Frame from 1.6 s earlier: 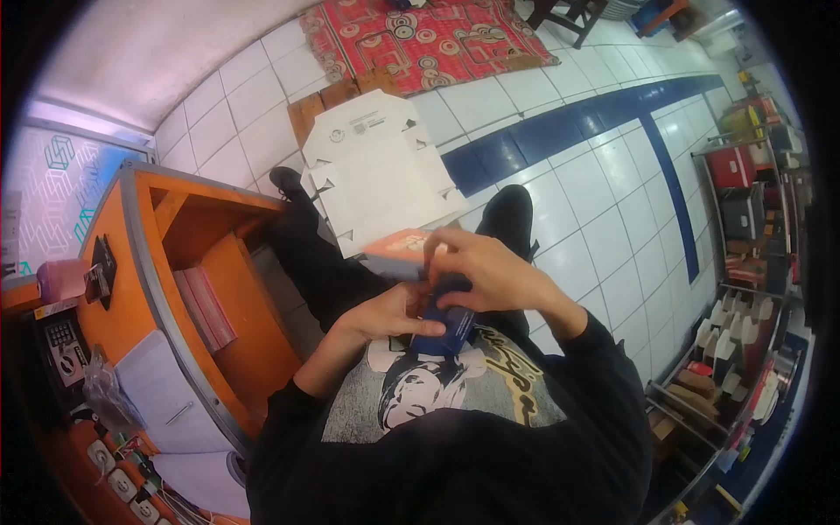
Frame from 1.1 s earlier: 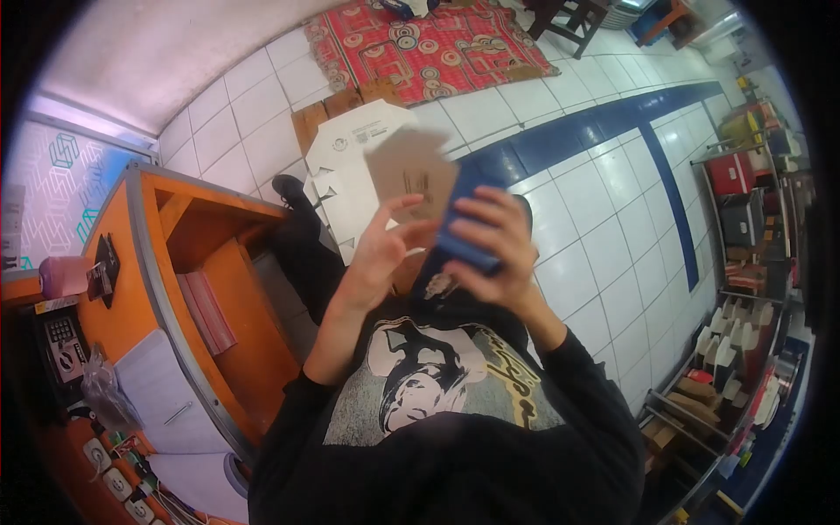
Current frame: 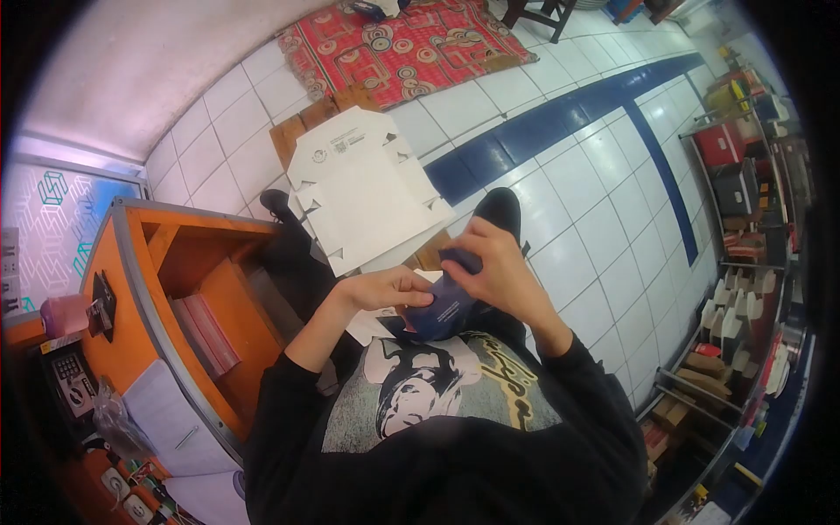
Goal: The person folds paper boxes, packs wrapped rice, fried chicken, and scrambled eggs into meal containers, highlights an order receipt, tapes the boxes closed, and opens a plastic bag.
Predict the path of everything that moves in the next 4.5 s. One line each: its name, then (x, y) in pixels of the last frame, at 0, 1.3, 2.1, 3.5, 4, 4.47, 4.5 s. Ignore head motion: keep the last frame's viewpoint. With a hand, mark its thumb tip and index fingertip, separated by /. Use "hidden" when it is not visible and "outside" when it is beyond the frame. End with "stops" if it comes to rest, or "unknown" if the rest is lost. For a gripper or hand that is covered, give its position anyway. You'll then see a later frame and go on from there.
blue and orange paper box: (436, 302) (386, 208) (359, 161) outside stops
blue and orange paper box: (367, 188) (367, 188) (367, 188) (354, 189) (310, 203) (299, 188) (300, 189)
left hand: (433, 299)/(438, 311) (397, 220)/(391, 199) (436, 213)/(430, 201) (259, 210)/(246, 198) (304, 193)/(297, 195) (265, 206)/(282, 188) (272, 207)/(291, 188)
right hand: (452, 262)/(454, 246) (447, 251)/(428, 231) (427, 244)/(445, 160) (395, 200)/(435, 170) (344, 256)/(338, 218) (344, 262)/(316, 237) (347, 260)/(319, 233)

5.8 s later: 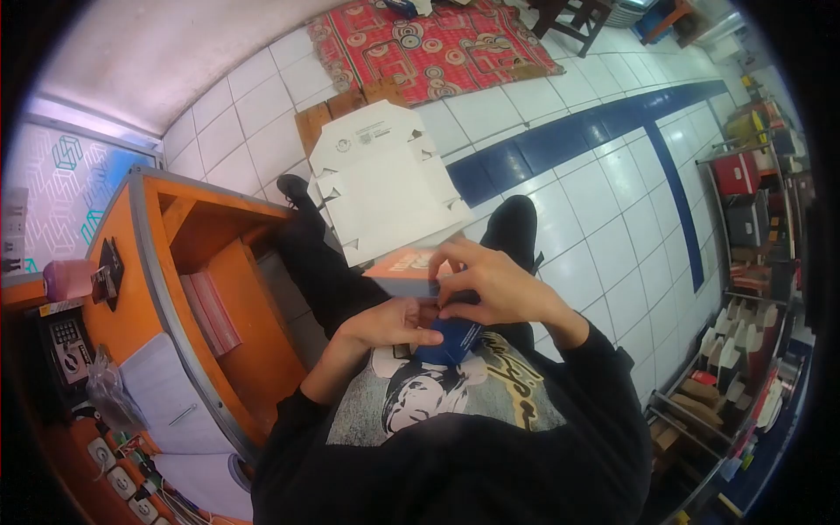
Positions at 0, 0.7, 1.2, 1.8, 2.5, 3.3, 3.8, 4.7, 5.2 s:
blue and orange paper box: (430, 304) (479, 189) (454, 289) (454, 308) (426, 177) (437, 158) (427, 154) outside (442, 5)
blue and orange paper box: (385, 181) (385, 181) (385, 181) (385, 181) (385, 181) (385, 181) (385, 181) (385, 181) (363, 159)
left hand: (441, 337)/(454, 311) (447, 283)/(450, 253) (454, 287)/(467, 281) (466, 280)/(475, 261) (418, 176)/(409, 154) (471, 266)/(472, 217) (501, 250)/(495, 208) (269, 188)/(256, 177) (369, 188)/(363, 180)
right hand: (457, 320)/(445, 302) (580, 158)/(568, 150) (513, 279)/(510, 270) (482, 280)/(464, 257) (473, 235)/(479, 219) (493, 241)/(516, 183) (518, 229)/(532, 167) (423, 135)/(466, 114) (433, 195)/(438, 175)

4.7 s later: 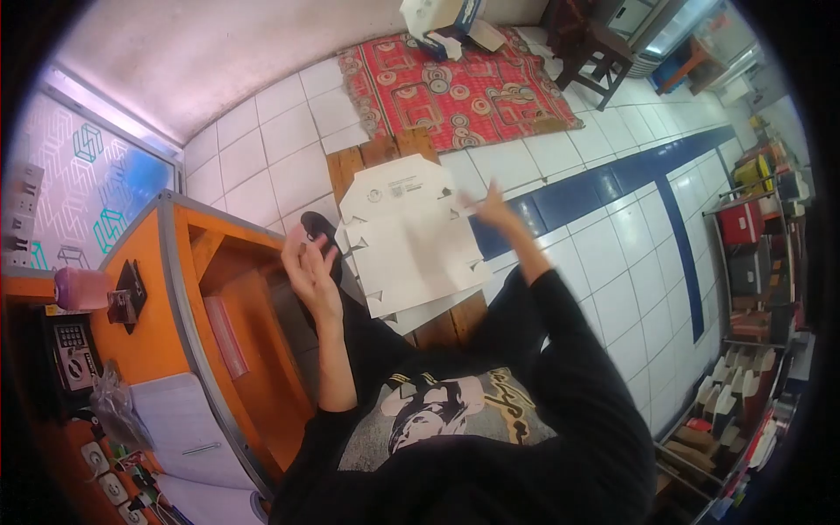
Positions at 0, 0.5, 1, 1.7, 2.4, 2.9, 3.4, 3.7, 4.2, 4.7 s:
blue and orange paper box: (441, 20) (478, 56) stops
blue and orange paper box: (409, 234) (412, 234) (362, 254) (382, 282) (485, 368) (500, 359) (549, 294) (524, 340) (519, 381) (517, 309)
left hand: (311, 246)/(297, 230) (407, 254)/(400, 243) (322, 220)/(328, 213) (371, 258)/(379, 238) (470, 389)/(467, 378) (464, 348)/(467, 317) (492, 375)/(499, 336) (492, 359)/(500, 342) (487, 366)/(492, 373) (473, 291)/(479, 280)
right hand: (455, 198)/(495, 177) (458, 256)/(465, 236) (416, 341)/(412, 289) (420, 295)/(407, 277) (477, 346)/(474, 334) (471, 382)/(471, 331) (616, 249)/(598, 234) (531, 321)/(528, 303) (521, 339)/(529, 327) (518, 330)/(534, 303)

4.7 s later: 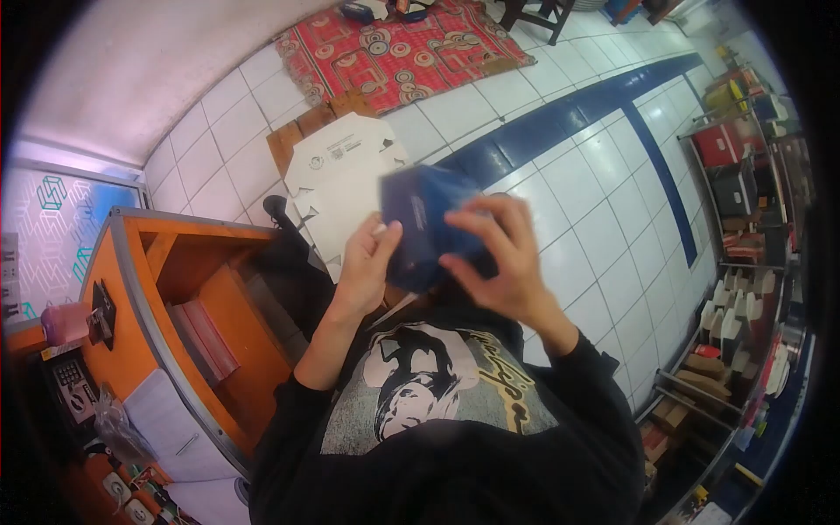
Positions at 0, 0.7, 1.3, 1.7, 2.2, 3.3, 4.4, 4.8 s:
blue and orange paper box: (427, 226) (372, 188) (371, 187) (363, 186) (387, 216) outside stops
blue and orange paper box: (344, 184) (344, 184) (344, 184) (344, 184) (344, 184) (350, 191) (312, 199) (392, 252)
left hand: (399, 224)/(409, 213) (389, 223)/(365, 184) (410, 251)/(388, 213) (416, 239)/(407, 217) (326, 205)/(307, 161) (348, 204)/(332, 193) (321, 226)/(326, 199) (404, 307)/(407, 293)
right hand: (454, 257)/(459, 221) (426, 249)/(420, 227) (426, 243)/(447, 175) (420, 246)/(428, 183) (449, 244)/(450, 189) (396, 202)/(397, 188) (348, 241)/(336, 210) (414, 268)/(396, 223)

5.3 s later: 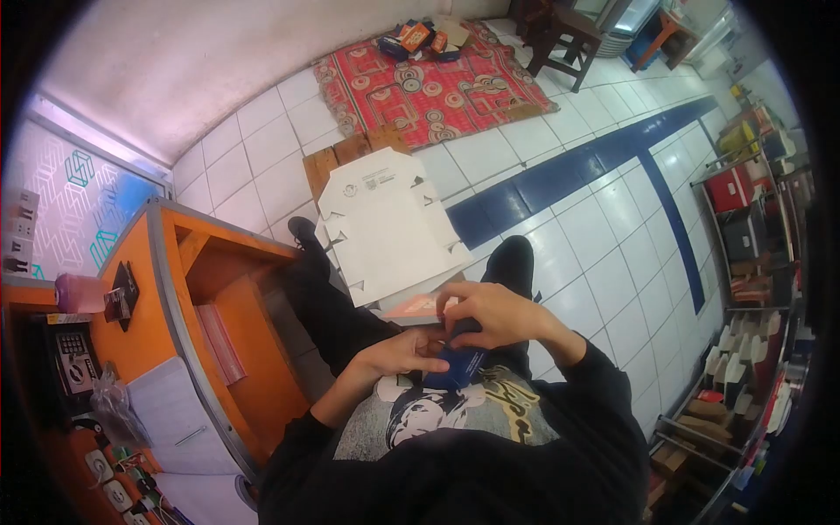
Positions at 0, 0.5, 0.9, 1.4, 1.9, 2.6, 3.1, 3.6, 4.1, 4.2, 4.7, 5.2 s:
blue and orange paper box: (444, 341) (473, 252) (478, 281) (479, 343) (469, 312) (444, 3) (695, 31) (730, 84) hidden hidden (770, 131) (542, 5)
left hand: (451, 365)/(463, 348) (398, 295)/(423, 242) (478, 328)/(484, 320) (461, 344)/(459, 355) (461, 309)/(462, 321) outside/(433, 9) (720, 54)/(716, 47) (765, 160)/(771, 146) unknown
right hand: (462, 346)/(450, 329) (492, 273)/(512, 234) (555, 246)/(579, 226) (504, 328)/(502, 319) (480, 287)/(473, 266) (521, 40)/outside (751, 101)/(752, 77) (771, 149)/(775, 112) unknown

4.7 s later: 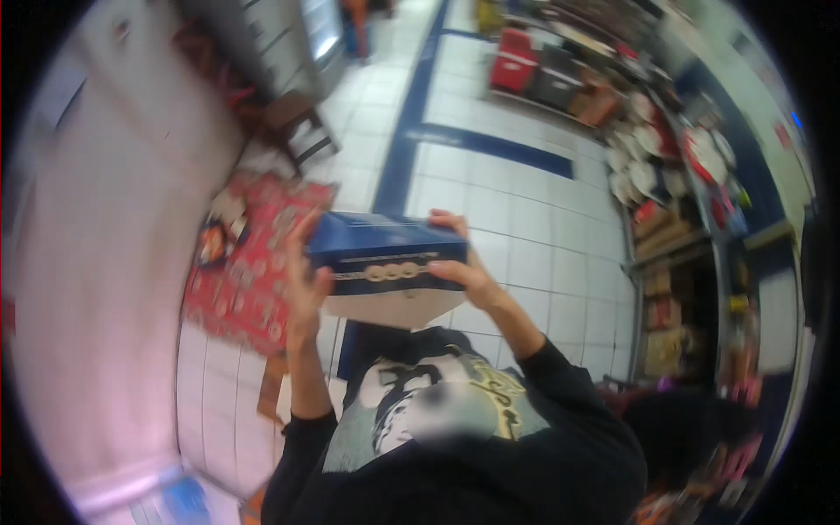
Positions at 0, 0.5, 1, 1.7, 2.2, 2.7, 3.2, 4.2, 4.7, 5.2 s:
blue and orange paper box: (390, 262) (244, 255) (242, 205) hidden hidden hidden hidden hidden hidden hidden
left hand: (329, 258)/(307, 220) (197, 268)/(214, 263) (428, 221)/(430, 223) (498, 129)/(493, 133) (567, 27)/(565, 26) outside outside outside outside outside
right hand: (431, 272)/(430, 223) (350, 187)/(370, 154) (524, 343)/(528, 343) (592, 169)/(592, 172) (602, 104)/(600, 106) (619, 7)/(616, 5) outside outside outside outside

